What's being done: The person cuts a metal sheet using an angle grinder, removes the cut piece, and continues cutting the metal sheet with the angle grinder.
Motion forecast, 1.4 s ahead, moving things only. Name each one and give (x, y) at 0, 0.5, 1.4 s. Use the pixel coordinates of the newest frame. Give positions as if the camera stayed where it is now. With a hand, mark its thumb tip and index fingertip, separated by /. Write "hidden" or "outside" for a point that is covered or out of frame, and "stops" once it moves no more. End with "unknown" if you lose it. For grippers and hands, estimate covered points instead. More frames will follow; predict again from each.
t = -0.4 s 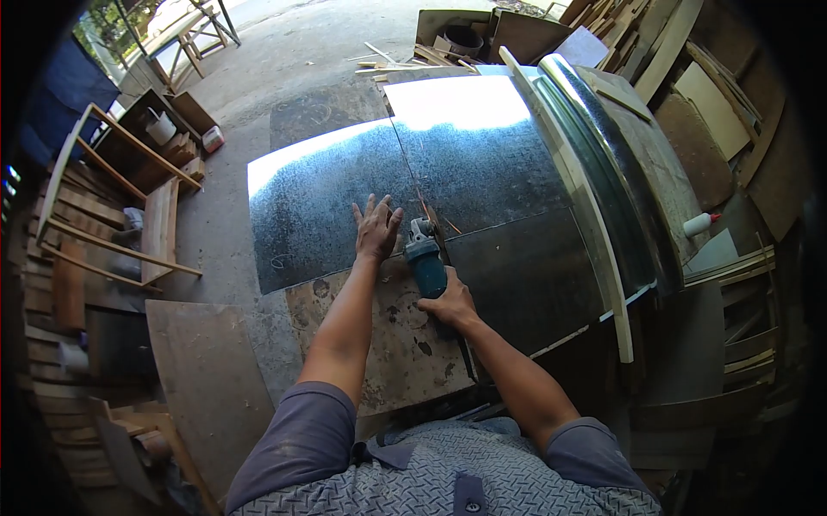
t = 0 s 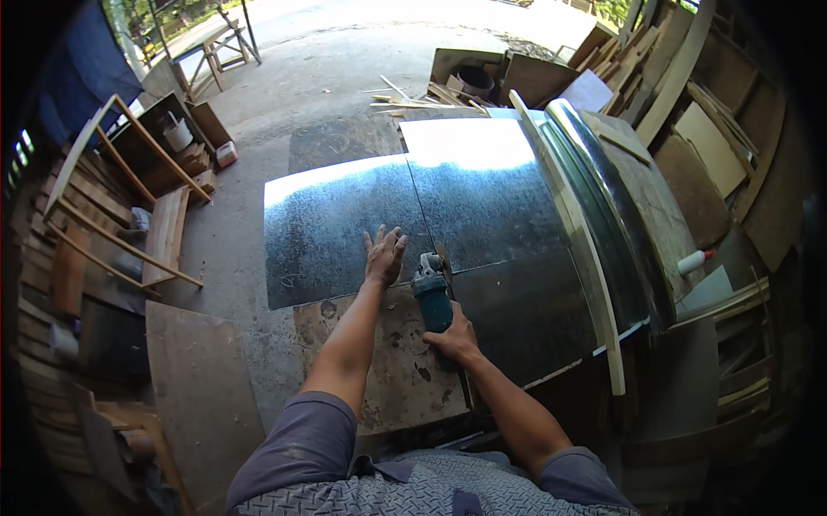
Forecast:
teal angle grinder: (432, 298) (467, 326) (359, 419)
left hand: (404, 238)/(398, 229) (464, 412)/(455, 376) (363, 476)/(349, 451)
right hand: (425, 336)/(449, 303) (456, 352)/(460, 331) (364, 415)/(368, 416)

